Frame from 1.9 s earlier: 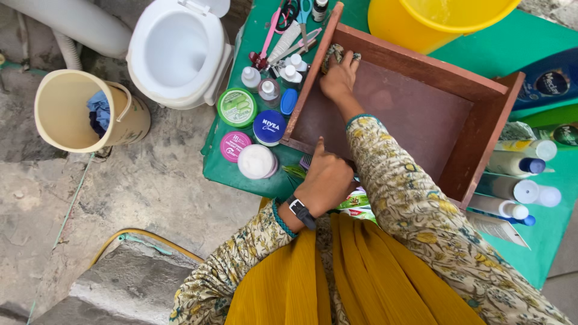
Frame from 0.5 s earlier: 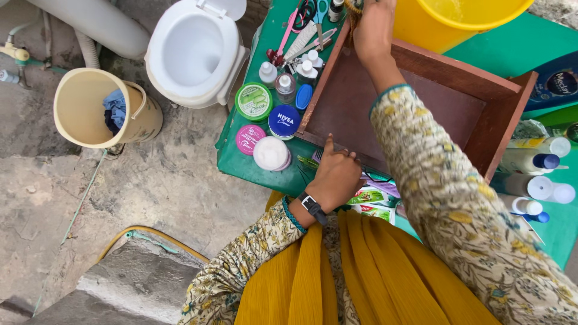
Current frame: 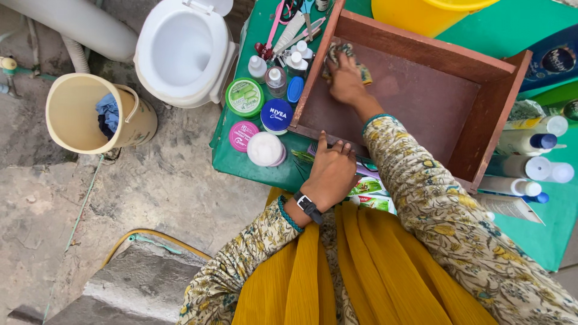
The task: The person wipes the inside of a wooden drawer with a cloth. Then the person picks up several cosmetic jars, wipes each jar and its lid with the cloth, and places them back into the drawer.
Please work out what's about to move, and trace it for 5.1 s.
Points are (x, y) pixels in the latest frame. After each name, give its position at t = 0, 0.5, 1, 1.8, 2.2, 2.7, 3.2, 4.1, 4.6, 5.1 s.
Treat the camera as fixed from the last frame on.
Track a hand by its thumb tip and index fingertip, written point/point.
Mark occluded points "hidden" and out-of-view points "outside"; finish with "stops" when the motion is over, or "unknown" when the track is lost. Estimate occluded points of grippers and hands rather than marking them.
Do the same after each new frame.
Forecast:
patterned cleaning cloth: (348, 61) (311, 122) (419, 150) (334, 107) (400, 79) (337, 56) (306, 116) (471, 103) (448, 82) (430, 79)
right hand: (332, 84)/(329, 61) (319, 133)/(304, 129) (427, 151)/(417, 151) (356, 105)/(345, 91) (370, 91)/(394, 80) (323, 79)/(321, 65) (314, 128)/(300, 125) (439, 110)/(439, 105) (429, 94)/(462, 81) (410, 90)/(436, 71)

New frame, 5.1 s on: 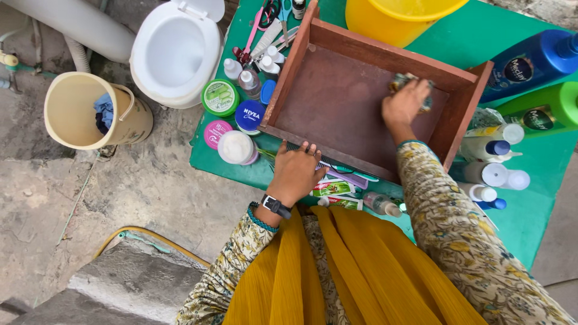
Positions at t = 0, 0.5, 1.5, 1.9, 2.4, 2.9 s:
patterned cleaning cloth: (411, 88) (323, 56) (301, 126) (392, 154) (421, 100) (291, 101)
right hand: (392, 98)/(417, 80) (314, 66)/(315, 49) (312, 134)/(302, 130) (386, 138)/(381, 136) (404, 120)/(416, 108) (308, 110)/(299, 100)

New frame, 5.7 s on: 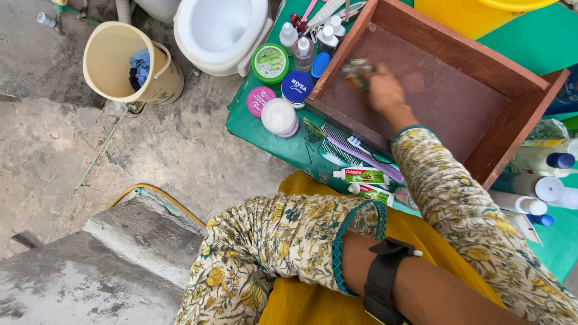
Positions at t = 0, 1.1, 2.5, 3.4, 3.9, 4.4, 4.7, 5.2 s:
patterned cleaning cloth: (359, 74) (417, 110) (396, 143) (392, 130) (439, 125) (374, 117) (376, 104) (407, 137)
translucent green jar: (272, 69) (272, 69) (272, 69) (277, 72) (287, 71) (344, 81) (352, 117) (365, 129)
green labelled jar lid: (269, 62) (269, 62) (269, 62) (277, 67) (276, 43) (347, 68) (354, 77) (366, 94)
right hand: (372, 99)/(365, 75) (392, 121)/(399, 118) (417, 122)/(390, 118) (438, 113)/(426, 103) (510, 121)/(483, 118) (335, 163)/(332, 124) (385, 134)/(383, 100) (413, 150)/(414, 141)

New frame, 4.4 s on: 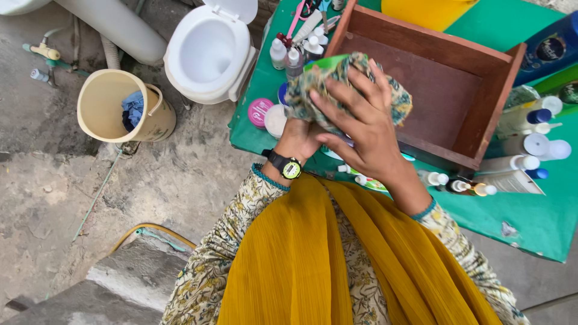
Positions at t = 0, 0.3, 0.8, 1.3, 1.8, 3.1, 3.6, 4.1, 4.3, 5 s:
patterned cleaning cloth: (348, 90) (348, 80) (382, 111) (378, 135) (349, 149) (412, 100) (354, 115) (350, 113) (337, 131) (386, 177)
translucent green jar: (323, 74) (335, 104) (347, 112) (361, 121) (362, 116) (362, 134) (349, 147) (336, 143) (338, 144) (355, 136)
green labelled jar lid: (325, 62) (332, 69) (345, 81) (353, 93) (356, 90) (360, 110) (356, 135) (352, 136) (355, 135) (371, 129)
left hand: (304, 94)/(322, 75) (312, 81)/(340, 73) (315, 95)/(347, 87) (330, 104)/(357, 97) (330, 101)/(359, 98) (338, 118)/(353, 97) (331, 115)/(336, 89) (325, 110)/(341, 101) (325, 114)/(347, 107) (322, 108)/(330, 91)
right hand: (320, 136)/(314, 101) (360, 105)/(354, 76) (391, 123)/(388, 112) (384, 143)/(383, 136) (365, 155)/(360, 151) (406, 94)/(391, 84) (369, 129)/(349, 104) (347, 175)/(354, 93) (344, 166)/(336, 99) (379, 118)/(366, 110)

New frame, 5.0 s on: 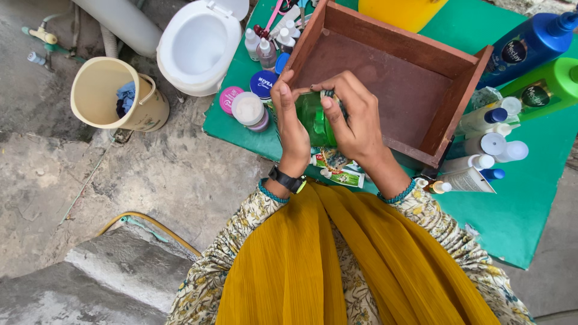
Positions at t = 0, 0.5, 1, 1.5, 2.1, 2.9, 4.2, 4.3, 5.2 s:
patterned cleaning cloth: (334, 155) (358, 167) (356, 115) (403, 116) (330, 105) (331, 94) (361, 72) (352, 58) (310, 57)
translucent green jar: (315, 119) (304, 106) (321, 108) (315, 136) (295, 94) (298, 81) (291, 56) (296, 49) (292, 45)
green labelled jar lid: (329, 113) (330, 103) (350, 106) (339, 135) (314, 91) (302, 61) (303, 39) stops
left hand: (283, 91)/(294, 76) (299, 102)/(292, 72) (310, 94)/(319, 81) (312, 100)/(331, 103) (283, 66)/(301, 66) (288, 49)/(304, 55) (263, 40)/(299, 35) (264, 33)/(304, 29) (276, 48)/(272, 32)
right hand: (324, 96)/(319, 91) (348, 91)/(346, 128) (324, 107)/(351, 76) (321, 164)/(321, 109) (302, 120)/(314, 48) (321, 105)/(315, 56) (369, 72)/(371, 51) (364, 69)/(363, 42) (320, 71)/(312, 48)

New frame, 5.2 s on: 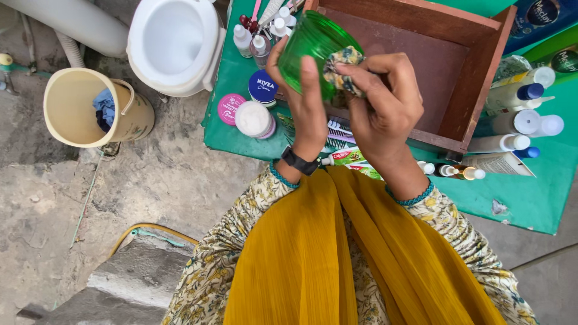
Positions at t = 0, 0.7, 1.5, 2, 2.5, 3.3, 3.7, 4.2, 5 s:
patterned cleaning cloth: (345, 72) (341, 92) (399, 98) (355, 119) (324, 99) (348, 89) (353, 84) (345, 98) (386, 74)
translucent green jar: (316, 56) (305, 60) (356, 125) (316, 76) (318, 70) (316, 76) (317, 82) (323, 74) (348, 73)
left hand: (302, 65)/(289, 42) (276, 78)/(278, 47) (332, 84)/(355, 87) (280, 62)/(315, 55) (275, 78)/(288, 55) (331, 105)/(294, 73) (341, 111)/(301, 83) (305, 92)/(288, 58) (367, 115)/(339, 50)
right hand: (356, 84)/(349, 64) (355, 93)/(344, 73) (387, 87)/(365, 84) (360, 106)/(356, 87) (334, 114)/(323, 95) (355, 104)/(350, 84) (360, 103)/(355, 82) (354, 109)/(346, 94) (375, 88)/(379, 68)

